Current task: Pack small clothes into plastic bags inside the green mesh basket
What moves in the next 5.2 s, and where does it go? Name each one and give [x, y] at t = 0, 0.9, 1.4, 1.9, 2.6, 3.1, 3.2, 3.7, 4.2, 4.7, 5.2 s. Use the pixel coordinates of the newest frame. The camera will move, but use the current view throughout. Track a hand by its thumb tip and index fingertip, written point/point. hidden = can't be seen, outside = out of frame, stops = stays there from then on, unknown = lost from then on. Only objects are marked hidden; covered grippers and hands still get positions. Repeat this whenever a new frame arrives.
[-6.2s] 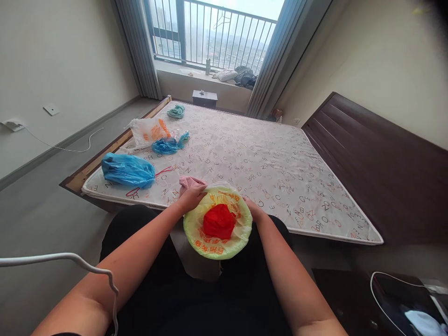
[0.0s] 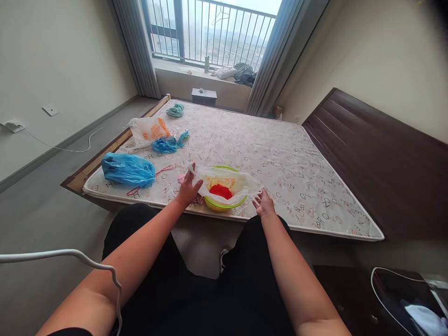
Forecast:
left hand: [204, 180]/[196, 164] [203, 182]/[198, 165] [204, 182]/[198, 165] [203, 182]/[199, 166] [203, 179]/[202, 173] [203, 179]/[202, 181] [204, 179]/[202, 182] [187, 171]/[186, 171] [189, 171]/[189, 169] [201, 176]/[206, 175] [208, 182]/[211, 186]
right hand: [263, 188]/[260, 192] [262, 187]/[261, 187] [259, 186]/[259, 186] [259, 186]/[258, 184] [259, 186]/[259, 183] [256, 187]/[256, 187] [255, 187]/[256, 186] [274, 186]/[272, 189] [275, 183]/[267, 180] [259, 186]/[260, 174] [259, 187]/[258, 192]

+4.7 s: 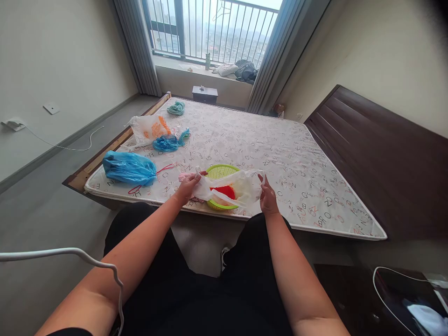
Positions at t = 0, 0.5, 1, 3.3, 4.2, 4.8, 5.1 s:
white plastic bag with red cloth inside: [227, 189] [229, 190] [230, 190] [217, 195] [216, 197] stops
left hand: [202, 174]/[207, 174] [209, 181]/[212, 185] [206, 181]/[206, 186] unknown
right hand: [261, 185]/[261, 173] [261, 186]/[260, 191] [288, 182]/[284, 177] [220, 198]/[210, 190] [218, 200]/[211, 190] [219, 199]/[211, 190] [222, 198]/[213, 189]

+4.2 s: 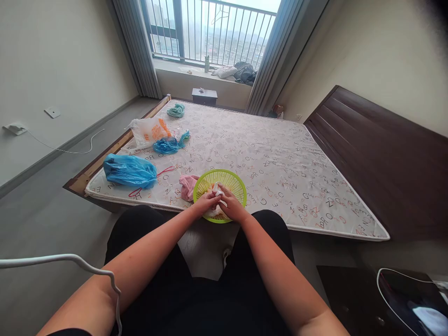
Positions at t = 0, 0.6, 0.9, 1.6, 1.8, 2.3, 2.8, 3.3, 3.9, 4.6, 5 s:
left hand: [222, 197]/[218, 203] [221, 192]/[216, 204] [217, 190]/[215, 203] [211, 186]/[213, 193] [210, 186]/[213, 192] [221, 194]/[216, 202] [220, 194]/[216, 201] [226, 205]/[220, 211] [219, 195]/[216, 197] [222, 197]/[218, 196] [222, 203]/[219, 200]
right hand: [218, 202]/[212, 192] [219, 201]/[212, 193] [222, 200]/[213, 191] [221, 197]/[219, 190] [221, 197]/[219, 191] [220, 197]/[218, 196] [221, 195]/[223, 187] [223, 195]/[221, 188] [225, 194]/[227, 189] [215, 203]/[216, 204] [217, 204]/[220, 196]

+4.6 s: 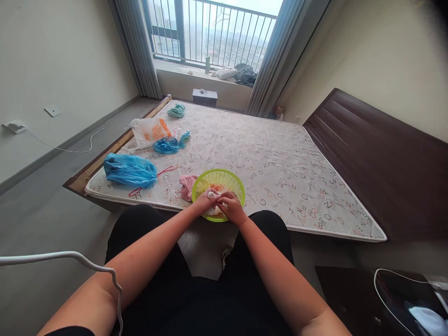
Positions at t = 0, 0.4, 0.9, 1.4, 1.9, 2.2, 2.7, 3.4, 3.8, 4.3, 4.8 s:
white plastic bag with red cloth inside: [216, 200] [218, 201] [222, 204] [223, 202] [227, 196] [226, 193] [225, 190] [225, 193] [224, 192] stops
left hand: [222, 197]/[218, 196] [222, 203]/[219, 200] [219, 203]/[220, 205] [219, 203]/[226, 200] [217, 197]/[223, 195] [211, 194]/[215, 196] [199, 185]/[202, 189] [203, 189]/[205, 191] [205, 192]/[207, 192] [207, 195]/[207, 195] [209, 198]/[209, 198]
right hand: [216, 203]/[216, 204] [217, 204]/[220, 196] [223, 198]/[221, 199] [226, 195]/[226, 193] [241, 188]/[242, 189] [250, 186]/[253, 189] [265, 190]/[269, 191] [244, 194]/[244, 186] [232, 198]/[234, 192] [234, 198]/[233, 195] [234, 202]/[231, 203]

